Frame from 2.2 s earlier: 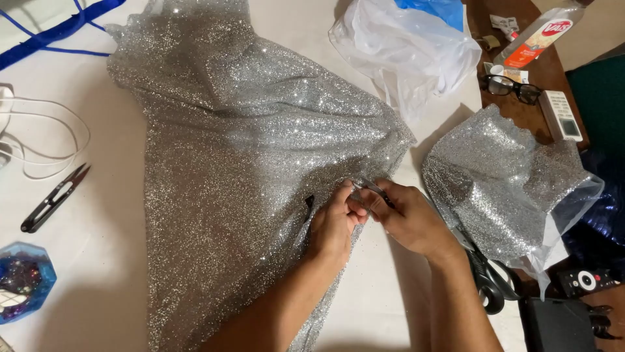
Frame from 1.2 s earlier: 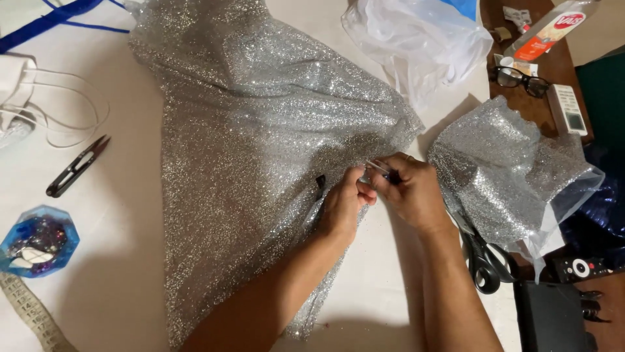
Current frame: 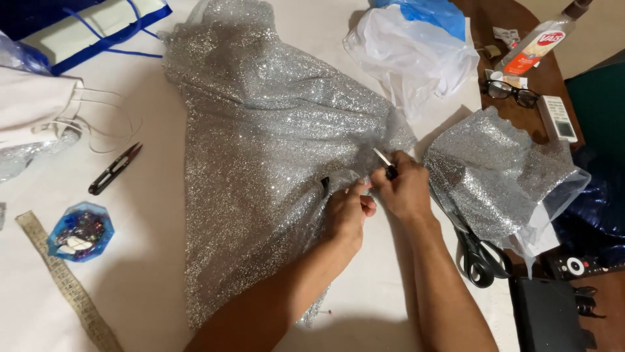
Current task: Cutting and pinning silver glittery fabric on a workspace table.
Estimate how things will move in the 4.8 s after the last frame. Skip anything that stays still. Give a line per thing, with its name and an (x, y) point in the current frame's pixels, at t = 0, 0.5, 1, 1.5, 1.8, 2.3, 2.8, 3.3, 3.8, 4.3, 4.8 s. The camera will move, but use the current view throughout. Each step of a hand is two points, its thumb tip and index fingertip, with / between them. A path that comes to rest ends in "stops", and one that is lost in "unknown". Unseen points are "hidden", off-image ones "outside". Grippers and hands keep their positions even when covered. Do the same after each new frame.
blue thread snips: (388, 167) (391, 180) (393, 178) (401, 181) (394, 180) (385, 179) (384, 175) (382, 176) (379, 177) (382, 177) (401, 170)
left hand: (361, 179)/(373, 187) (360, 181)/(368, 185) (360, 180)/(368, 183) (361, 186)/(364, 184) (381, 212)/(383, 213) (317, 265)/(330, 233) (335, 219)/(321, 204) (317, 210)/(322, 190) (346, 204)/(336, 170) (333, 202)/(334, 194) (329, 209)/(327, 205)
right hand: (380, 170)/(384, 169) (374, 184)/(372, 183) (375, 187)/(374, 189) (388, 165)/(383, 163) (379, 164)/(375, 164) (370, 164)/(364, 161) (376, 157)/(369, 155) (371, 157)/(364, 157) (367, 160)/(361, 159) (376, 162)/(369, 159) (401, 151)/(396, 151)

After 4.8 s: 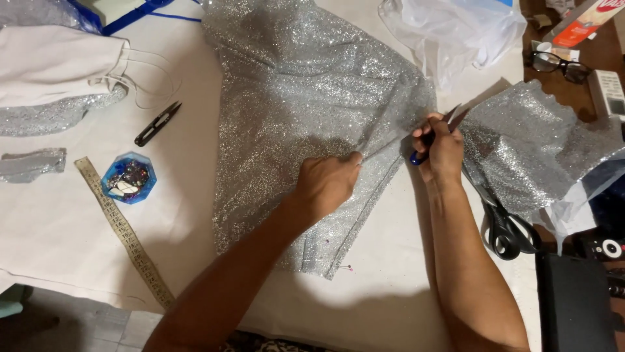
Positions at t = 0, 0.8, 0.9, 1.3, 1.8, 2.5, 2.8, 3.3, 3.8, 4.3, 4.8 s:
silver glittery garment with black label: (305, 108) (304, 108) (305, 109) (310, 111) (306, 110) (306, 115) (302, 119) (283, 130) (292, 126) (292, 123) (285, 122)
blue thread snips: (432, 137) outside outside (479, 255) (457, 266) stops
left hand: (355, 172)/(353, 169) (346, 186)/(357, 163) (348, 189)/(354, 170) (346, 200)/(350, 183) (309, 246)/(308, 231) (263, 196)/(281, 188) (262, 206)/(271, 196) (260, 212)/(267, 196) (212, 207)/(208, 193) (210, 234)/(208, 233) (208, 227)/(205, 226)
right hand: (433, 119)/(428, 119) outside (605, 140)/(591, 143) (465, 266)/(461, 236) (431, 104)/(450, 97) (394, 123)/(394, 121) (335, 225)/(325, 197) (322, 285)/(313, 274) (383, 254)/(378, 242) (350, 261)/(360, 261) (356, 258)/(353, 214)

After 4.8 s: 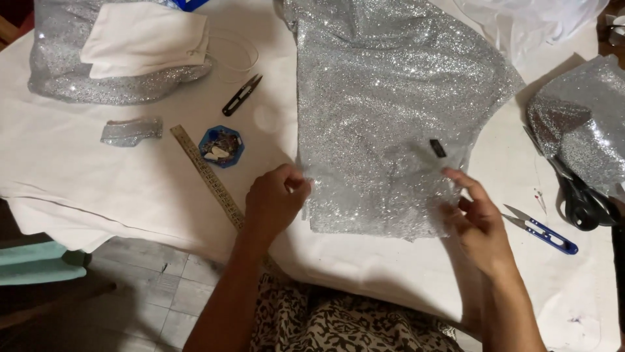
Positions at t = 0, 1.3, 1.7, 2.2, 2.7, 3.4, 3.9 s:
left hand: (310, 184)/(301, 186) (323, 209)/(312, 208) (327, 210)/(316, 208) (320, 206)/(312, 205) (315, 206)/(309, 199) stops
right hand: (448, 216)/(447, 175) (439, 211)/(450, 183) (428, 224)/(449, 188) (423, 220)/(448, 182) (442, 203)/(443, 177) (408, 247)/(425, 185) (425, 221)/(429, 204)

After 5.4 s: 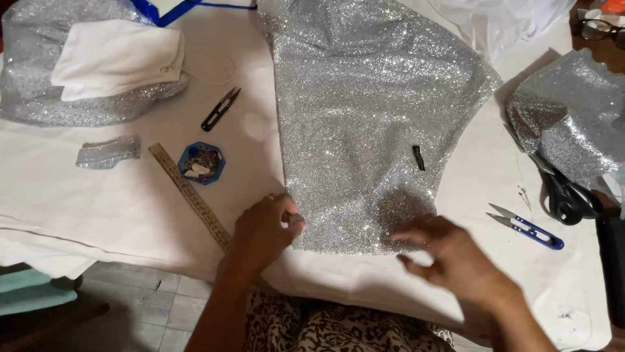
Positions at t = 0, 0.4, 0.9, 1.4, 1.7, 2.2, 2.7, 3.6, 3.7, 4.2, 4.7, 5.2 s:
left hand: (303, 223)/(296, 220) (279, 87)/(271, 90) (285, 89)/(278, 81) (275, 78)/(273, 76) (291, 113)/(275, 105) (300, 196)/(305, 191) (299, 215)/(301, 209) (301, 221)/(305, 207) (304, 222)/(307, 208) (313, 232)/(315, 218) (313, 235)/(310, 222) (309, 254)/(319, 243)
right hand: (400, 261)/(390, 239) (460, 116)/(483, 102) (463, 108)/(484, 98) (461, 102)/(482, 103) (448, 146)/(457, 143) (439, 189)/(433, 182) (445, 222)/(427, 209) (433, 222)/(431, 199) (435, 216)/(433, 196) (443, 212)/(439, 195) (438, 217)/(439, 199) (431, 215)/(449, 205)

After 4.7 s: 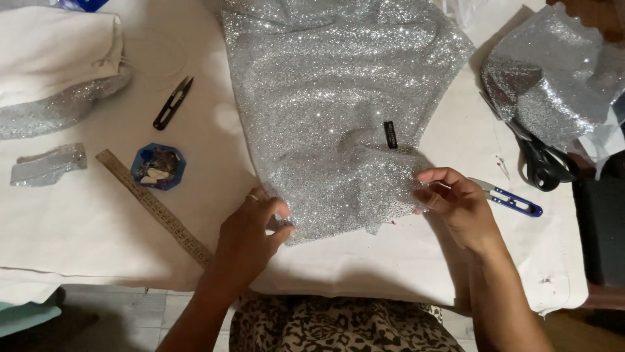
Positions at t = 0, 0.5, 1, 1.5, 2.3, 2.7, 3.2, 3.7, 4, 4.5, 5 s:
left hand: (290, 229)/(285, 215) (288, 249)/(297, 237) (269, 235)/(278, 235) (265, 240)/(277, 239) (327, 204)/(331, 205) (342, 213)/(345, 204) (366, 229)/(338, 204) (332, 201)/(330, 207) (360, 227)/(367, 217) (358, 212)/(360, 214) (361, 227)/(359, 210)
right hand: (417, 196)/(417, 177) (410, 194)/(429, 182) (404, 234)/(396, 222) (388, 217)/(400, 202) (405, 202)/(405, 215) (401, 187)/(400, 200) (389, 196)/(379, 204) (390, 194)/(371, 193) (385, 193)/(384, 190) (398, 213)/(410, 211) (400, 222)/(410, 211)

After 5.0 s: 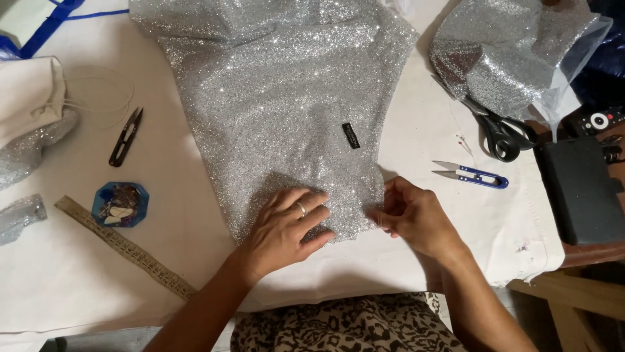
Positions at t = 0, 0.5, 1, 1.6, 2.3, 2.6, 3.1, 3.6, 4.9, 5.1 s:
silver glittery garment with black label: (280, 92) (281, 96) (276, 100) (276, 108) (277, 109) (280, 105) (277, 97) (285, 97) (283, 113) (284, 114)
left hand: (331, 232)/(326, 215) (279, 283)/(273, 250) (243, 269)/(242, 266) (239, 279)/(240, 274) (343, 228)/(339, 174) (348, 236)/(332, 160) (347, 229)/(337, 157) (345, 232)/(339, 160) (345, 241)/(345, 180) (346, 243)/(346, 181)
right hand: (370, 219)/(379, 206) (367, 259)/(358, 244) (353, 243)/(346, 241) (352, 256)/(340, 256) (415, 76)/(409, 65) (386, 15)/(391, 24) (385, 13)/(395, 26) (392, 37)/(418, 27) (371, 201)/(382, 185) (374, 179)/(387, 167)

